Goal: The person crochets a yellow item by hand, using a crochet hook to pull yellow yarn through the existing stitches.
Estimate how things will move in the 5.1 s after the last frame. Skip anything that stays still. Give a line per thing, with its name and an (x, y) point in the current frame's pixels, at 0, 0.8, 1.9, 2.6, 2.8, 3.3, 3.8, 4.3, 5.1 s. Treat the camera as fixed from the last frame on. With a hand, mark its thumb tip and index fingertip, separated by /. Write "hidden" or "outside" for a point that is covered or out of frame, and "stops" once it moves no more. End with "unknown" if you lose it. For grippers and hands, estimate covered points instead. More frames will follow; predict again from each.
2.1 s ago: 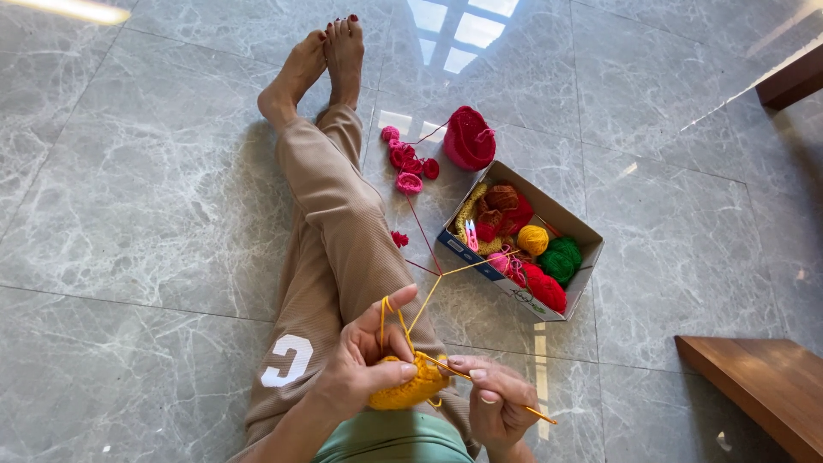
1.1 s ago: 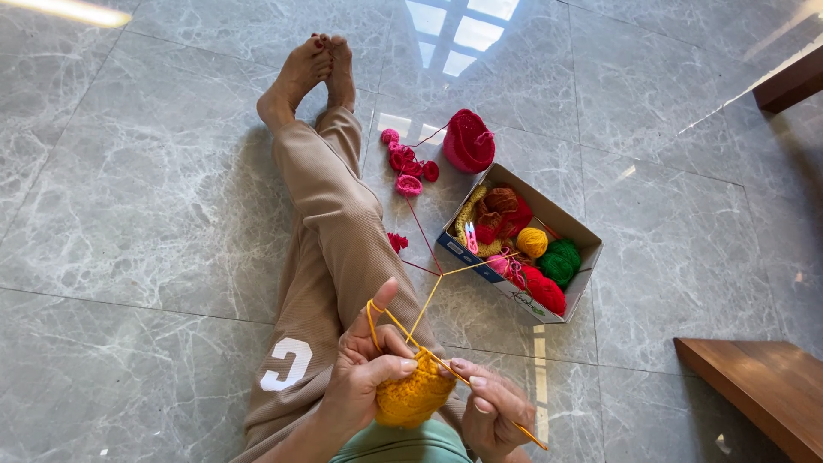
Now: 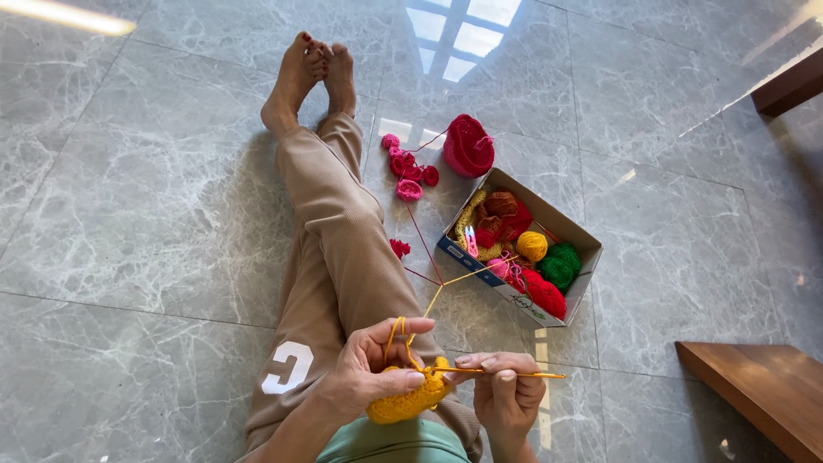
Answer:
yellow crochet piece: (409, 396) (406, 399) (415, 403) (432, 386) (430, 386) (429, 377) (415, 383) (412, 378) (419, 381)
orange crochet hook: (495, 373) (464, 356) (489, 372) (480, 374) (485, 358) (495, 372) (446, 381) (501, 371) (467, 374)
left hand: (415, 384)/(430, 326) (414, 383)/(420, 295) (413, 397)/(434, 317) (429, 377)/(429, 306) (420, 375)/(425, 309) (413, 369)/(415, 313) (421, 376)/(418, 305) (405, 364)/(411, 340) (417, 371)/(424, 310)
right hand: (506, 373)/(489, 365) (484, 346)/(468, 350) (508, 371)/(488, 371) (488, 382)/(482, 373) (504, 356)/(488, 353) (496, 371)/(487, 366) (435, 385)/(440, 380) (506, 370)/(497, 367) (468, 373)/(466, 366)

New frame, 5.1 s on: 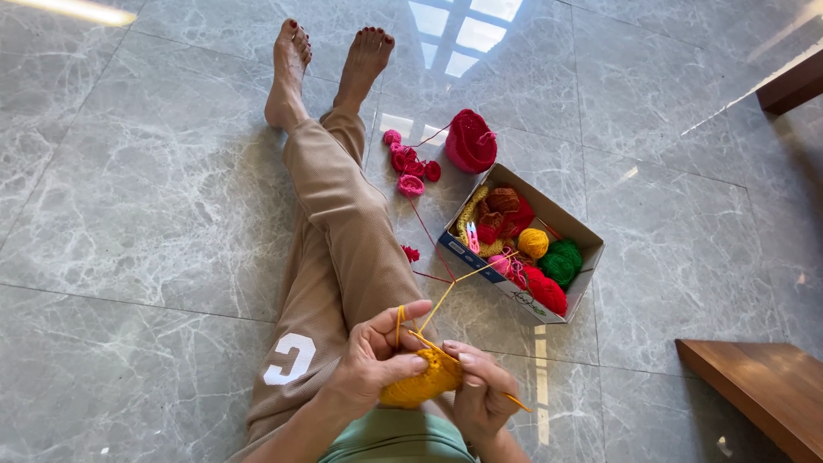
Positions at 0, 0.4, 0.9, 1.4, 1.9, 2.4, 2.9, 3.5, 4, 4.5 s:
yellow crochet piece: (420, 378) (415, 381) (428, 398) (423, 375) (421, 383) (419, 396) (414, 400) (422, 291) (407, 338) (415, 362)
orange crochet hook: (469, 372) (498, 368) (477, 360) (453, 374) (485, 376) (501, 379) (493, 369) (499, 285) (459, 319) (461, 344)
left hand: (419, 367)/(426, 307) (404, 364)/(415, 331) (423, 387)/(432, 310) (434, 372)/(426, 299) (418, 371)/(427, 321) (424, 383)/(431, 345) (408, 381)/(395, 358) (419, 305)/(452, 210) (411, 336)/(390, 254) (423, 357)/(400, 271)
right hand: (469, 370)/(468, 363) (508, 368)/(498, 362) (489, 359)/(474, 356) (440, 375)/(446, 368) (493, 383)/(484, 371) (508, 383)/(496, 372) (513, 368)/(494, 364) (526, 282)/(502, 275) (472, 314)/(458, 313) (456, 345)/(453, 341)

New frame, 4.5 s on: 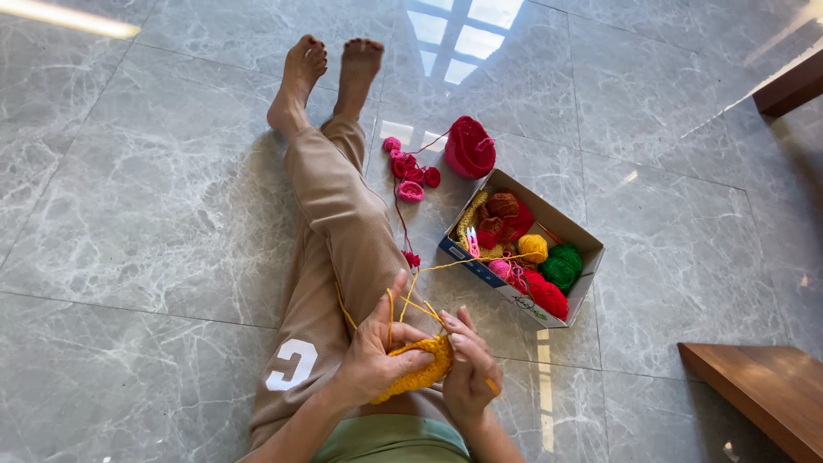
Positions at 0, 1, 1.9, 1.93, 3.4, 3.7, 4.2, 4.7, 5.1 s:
orange crochet hook: (463, 347) (468, 342) (472, 344) (471, 343) (456, 390) (477, 380) (433, 359) (457, 381) (482, 371)
left hand: (425, 360)/(402, 275) (373, 344)/(373, 360) (417, 381)/(405, 290) (414, 382)/(403, 289) (409, 376)/(403, 290) (403, 376)/(413, 307) (422, 365)/(396, 290) (410, 374)/(413, 297) (403, 368)/(415, 317)
right hand: (458, 348)/(455, 344) (483, 335)/(468, 335) (488, 339)/(470, 340) (488, 339)/(470, 339) (449, 398)/(445, 381) (485, 381)/(474, 375) (436, 371)/(434, 357) (449, 379)/(446, 370) (485, 370)/(473, 366)

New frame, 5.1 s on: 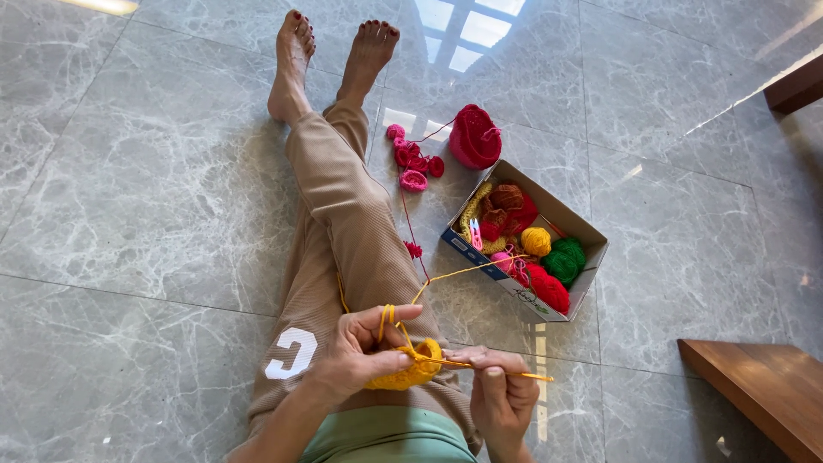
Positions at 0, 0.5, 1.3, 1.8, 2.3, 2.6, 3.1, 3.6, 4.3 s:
yellow crochet piece: (409, 367) (418, 376) (411, 370) (406, 374) (409, 371) (411, 368) (403, 373) (406, 372) (424, 378)
orange crochet hook: (486, 369) (448, 361) (484, 376) (480, 387) (482, 389) (468, 386) (468, 398) (487, 396) (472, 353)
left hand: (405, 363)/(418, 312) (427, 369)/(416, 289) (408, 373)/(425, 308) (400, 371)/(422, 311) (410, 364)/(426, 312) (410, 363)/(424, 308) (395, 362)/(413, 315) (410, 376)/(430, 327) (416, 369)/(431, 345)
right hand: (489, 367)/(477, 364) (443, 367)/(443, 361) (486, 381)/(476, 370) (474, 390)/(467, 377) (475, 392)/(470, 381) (459, 387)/(456, 377) (459, 404)/(457, 391) (478, 396)/(470, 384) (471, 352)/(459, 351)

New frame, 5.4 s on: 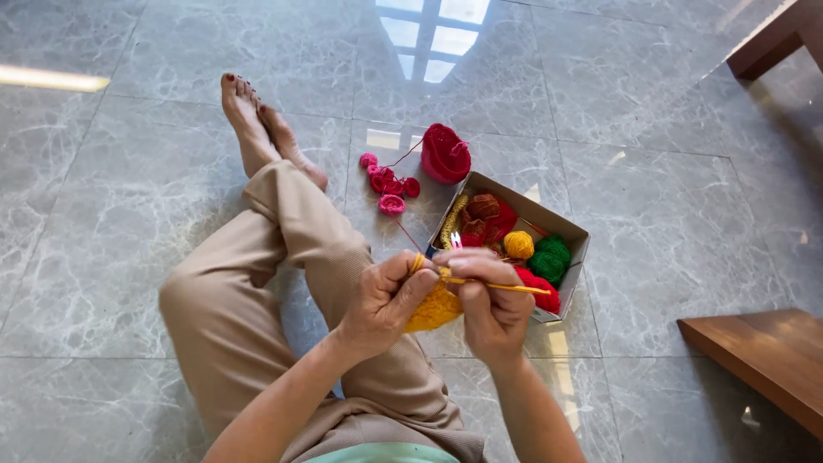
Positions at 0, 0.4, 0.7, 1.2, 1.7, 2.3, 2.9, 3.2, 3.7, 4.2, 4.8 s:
yellow crochet piece: (431, 306) (361, 101) (340, 94) (285, 78) (227, 196) (239, 227) (250, 242) (258, 243) (239, 239) (236, 242) (227, 246)
orange crochet hook: (489, 284) outside (330, 32) (290, 94) (262, 136) (288, 183) (292, 213) (296, 222) (277, 221) (275, 220) (264, 223)
small dark red yarn bundle: (396, 272) (396, 272) (396, 272) (390, 265) (517, 226) hidden hidden hidden hidden hidden hidden
small pink crocheted circle: (368, 161) (368, 161) (368, 161) (368, 161) (368, 161) (368, 161) (368, 161) (368, 161) (346, 166) (323, 144) (279, 99)
left hand: (428, 275)/(432, 284) (324, 5)/(328, 42) unknown
right hand: (464, 296)/(461, 259) (511, 227)/(503, 228) (641, 181)/(640, 182) (379, 278)/(397, 236) (509, 246)/(496, 223) outside (443, 131)/(453, 126) (406, 168)/(388, 149) (361, 171)/(357, 166) (353, 202)/(347, 194) (367, 170)/(363, 168)

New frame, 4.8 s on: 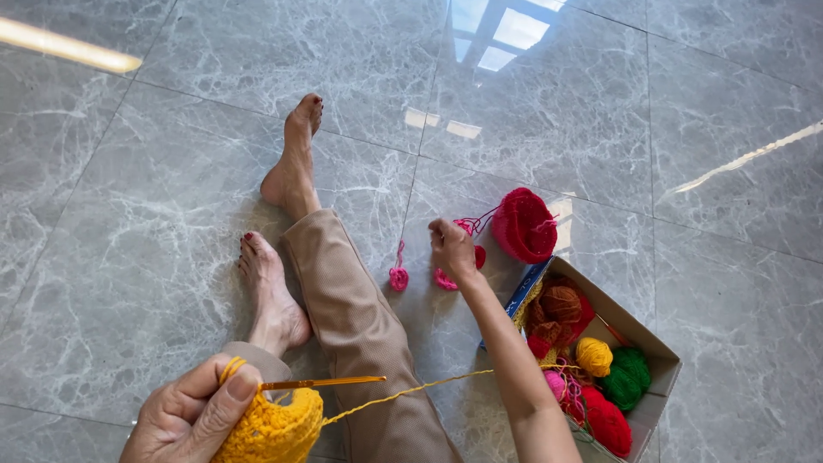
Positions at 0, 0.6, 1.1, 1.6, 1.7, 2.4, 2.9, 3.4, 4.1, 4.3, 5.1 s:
yellow crochet piece: (273, 427) (265, 423) (266, 424) (272, 429) (273, 430) (265, 420) (267, 423) (271, 422) (262, 423) (261, 423) outside
orange crochet hook: (321, 382) (313, 382) (317, 383) (325, 383) (327, 386) (321, 377) (324, 376) (329, 376) (320, 375) (319, 374) (319, 423)
tiny pink crocheted circle: (463, 226) (472, 220) (480, 215) (539, 196) (533, 191) (410, 270) stops
left hand: (247, 386)/(264, 401) (239, 384)/(252, 405) (240, 386)/(257, 403) (248, 385)/(264, 408) (248, 387)/(264, 410) (245, 383)/(262, 396) (247, 381)/(268, 395) (253, 380)/(271, 397) (242, 378)/(260, 397) (243, 380)/(261, 395) (229, 424)/(247, 437)
right hand: (431, 236)/(427, 233) (449, 230)/(445, 230) (481, 218)/(484, 210) (533, 200)/(538, 195) (534, 194)/(541, 188) (461, 216)/(453, 207) (424, 254)/(422, 257) (521, 188)/(524, 185) (544, 219)/(547, 209) (503, 234)/(508, 210) (473, 256)/(471, 233)

